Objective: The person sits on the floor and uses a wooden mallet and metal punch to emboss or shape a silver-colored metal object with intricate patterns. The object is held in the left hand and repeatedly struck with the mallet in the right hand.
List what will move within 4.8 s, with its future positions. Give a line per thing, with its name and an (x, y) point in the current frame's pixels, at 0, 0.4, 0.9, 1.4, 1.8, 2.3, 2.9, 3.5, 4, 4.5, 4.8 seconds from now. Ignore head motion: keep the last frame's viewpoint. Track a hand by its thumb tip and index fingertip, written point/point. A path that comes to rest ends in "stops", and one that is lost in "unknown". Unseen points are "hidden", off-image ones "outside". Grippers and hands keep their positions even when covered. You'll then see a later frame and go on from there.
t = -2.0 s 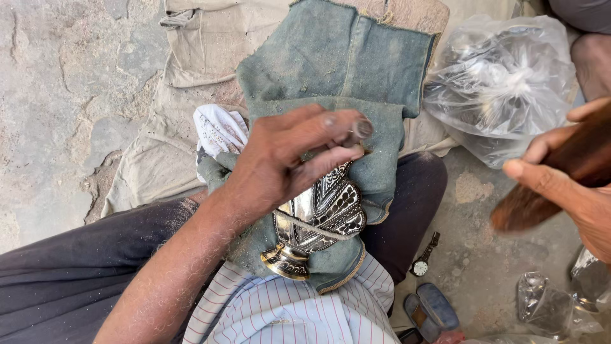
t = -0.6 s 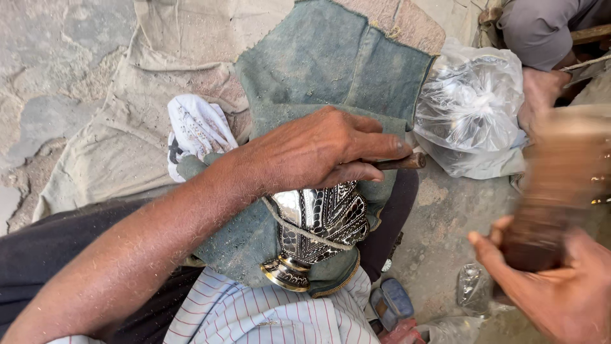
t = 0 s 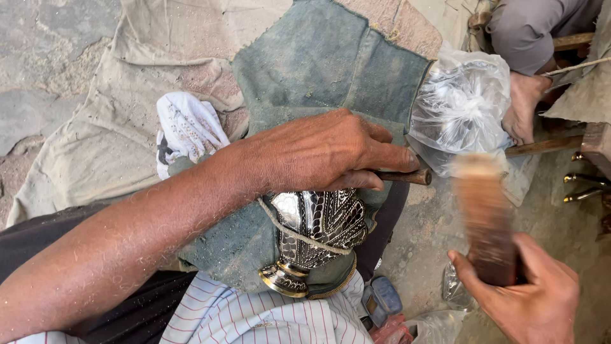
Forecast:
wooden mallet stick: (486, 223) (537, 232) (556, 292) (470, 240) (553, 290) (459, 251) (520, 283) (419, 241) (502, 119) (471, 122) (467, 89)
metal punch: (397, 176) (397, 179) (396, 180) (391, 184) (397, 190) (393, 194) (399, 202) (344, 124) (337, 133) (339, 133) (331, 123)
left hand: (377, 194)/(418, 162) (377, 196)/(422, 170) (375, 199)/(423, 178) (376, 200)/(419, 175) (379, 204)/(428, 188) (375, 208)/(422, 188) (383, 212)/(430, 204) (350, 152)/(349, 119) (353, 154)/(327, 139) (355, 149)/(333, 135) (350, 147)/(331, 135)
right hand: (462, 268)/(484, 249) (470, 267)/(493, 259) (482, 265)/(493, 275) (456, 272)/(473, 267) (452, 272)/(469, 261) (438, 280)/(463, 268) (426, 277)/(440, 280) (405, 253)/(408, 236) (537, 185)/(548, 157) (569, 154)/(568, 109) (555, 135)/(546, 90)

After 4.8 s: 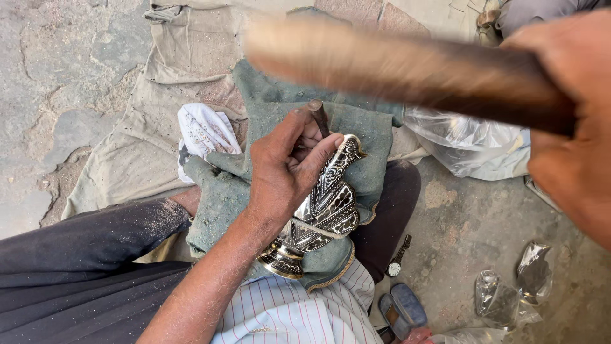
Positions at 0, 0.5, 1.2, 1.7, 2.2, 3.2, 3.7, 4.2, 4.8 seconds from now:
wooden mallet stick: (434, 76) (473, 44) (538, 33) (425, 62) (552, 24) (557, 21) (564, 132) (512, 219) (482, 241)
metal punch: (321, 121) (321, 120) (317, 117) (317, 116) (320, 114) (322, 116) (337, 121) (385, 169) (382, 173)
left hand: (340, 142)/(321, 132) (341, 136)/(318, 133) (338, 134)/(319, 121) (338, 136)/(322, 113) (337, 136)/(323, 110) (338, 139)/(324, 115) (351, 145)/(348, 116) (363, 182)/(408, 160) (363, 184)/(407, 170)
right hand: (527, 109)/(502, 66) (532, 102)/(513, 70) (520, 95)/(514, 64) (511, 90)/(508, 61) (506, 92)/(510, 64) (493, 90)/(508, 64) (486, 135)/(512, 117) (428, 262)/(449, 243) (436, 260)/(462, 248)

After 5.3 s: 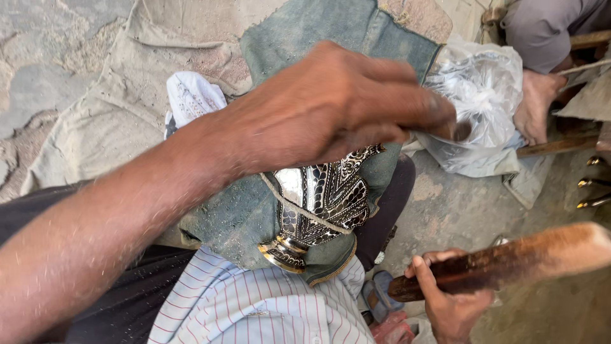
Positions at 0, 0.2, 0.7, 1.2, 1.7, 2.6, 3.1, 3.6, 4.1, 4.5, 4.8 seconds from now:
wooden mallet stick: (501, 265) (430, 233) (534, 218) (461, 142) (495, 127) outside (576, 121) (467, 157) (481, 164) (561, 179) (538, 217)
metal punch: (434, 129) (394, 126) (411, 149) (418, 151) (416, 148) (414, 144) (410, 141) (406, 139) (401, 139) (403, 139) (416, 148)
left hand: (397, 135)/(433, 125) (391, 147)/(415, 106) (394, 162)/(417, 130) (405, 165)/(431, 138) (409, 164)/(428, 132) (400, 161)/(422, 127) (400, 159)/(423, 126) (397, 156)/(424, 123) (393, 157)/(417, 121) (391, 160)/(413, 125) (409, 164)/(425, 135)
right hand: (419, 257)/(430, 256) (401, 250)/(409, 231) (473, 219)/(488, 211) (475, 188)/(492, 165) (481, 179)/(506, 158) (493, 164)/(520, 148) (488, 176)/(511, 165) (499, 211)/(504, 194) (514, 205)/(519, 182) (509, 193)/(522, 189) (499, 204)/(531, 199)

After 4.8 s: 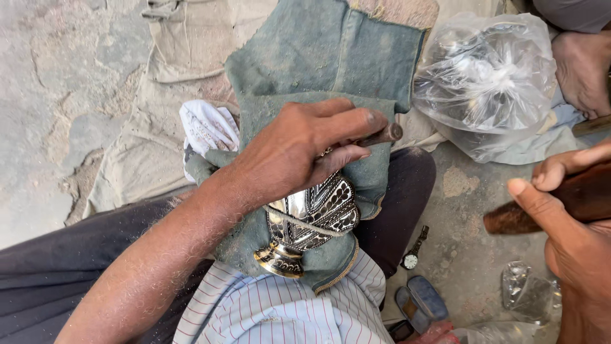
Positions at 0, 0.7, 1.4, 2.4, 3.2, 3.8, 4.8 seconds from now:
wooden mallet stick: (573, 199) (563, 214) (528, 50) (526, 109) (589, 173) (472, 137) (483, 3)
metal punch: (375, 138) (362, 117) (313, 124) (364, 129) (365, 127) (363, 128) (309, 113)
left hand: (372, 155)/(383, 124) (370, 145)/(371, 111) (335, 136)/(309, 138) (359, 152)/(377, 108) (360, 151)/(374, 108) (366, 146)/(376, 109) (333, 133)/(310, 123)
right hand: (523, 190)/(559, 179) (523, 190)/(553, 182) (526, 122)/(541, 109) (515, 178)/(534, 160) (526, 176)/(542, 164) (518, 177)/(531, 165) (529, 60)/(532, 46)

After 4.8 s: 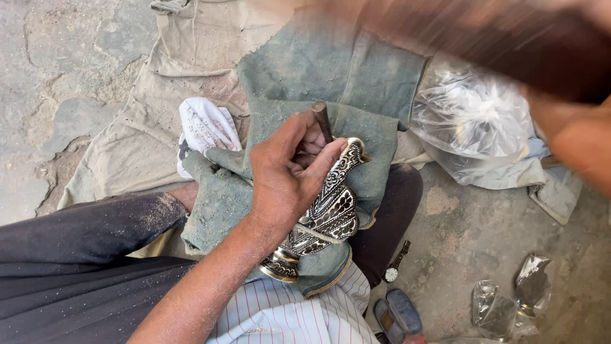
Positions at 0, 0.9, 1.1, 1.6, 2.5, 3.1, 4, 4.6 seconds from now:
wooden mallet stick: (487, 43) (406, 243) (407, 246) (447, 218) (448, 83) (479, 176) (465, 183) (430, 175)
metal punch: (325, 124) (238, 213) (246, 226) (308, 129) (309, 117) (358, 171) (375, 185) (368, 181)
left hand: (345, 146)/(325, 133) (263, 228)/(249, 216) (267, 245)/(260, 230) (329, 146)/(311, 141) (335, 133)/(317, 128) (358, 196)/(356, 171) (367, 205)/(375, 174) (365, 199)/(373, 170)
right hand: (522, 99)/(526, 87) (377, 257)/(387, 245) (375, 262)/(386, 253) (402, 241)/(416, 229) (499, 126)/(509, 109) (424, 230)/(438, 203) (459, 229)/(459, 204) (453, 228)/(456, 225)

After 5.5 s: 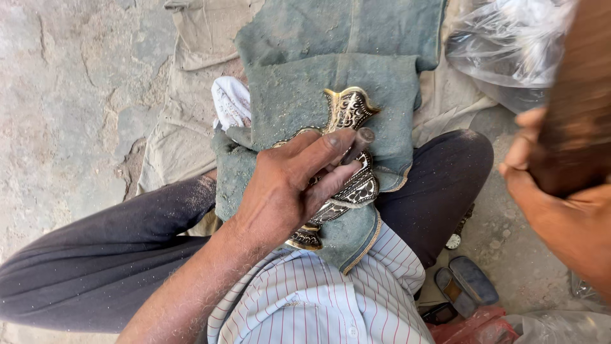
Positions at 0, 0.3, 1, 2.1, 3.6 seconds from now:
wooden mallet stick: (582, 100) (487, 139) (491, 140) (533, 99) (480, 153)
metal punch: (356, 147) (359, 151) (360, 155) (344, 152) (345, 164)
left hand: (354, 173)/(354, 137) (355, 175)/(357, 139) (359, 176)/(365, 140) (348, 174)/(346, 141) (348, 187)/(344, 158)
right hand: (500, 152)/(514, 114) (526, 188)/(529, 158) (549, 183)/(550, 162) (554, 167)/(554, 156) (572, 169)/(562, 149)

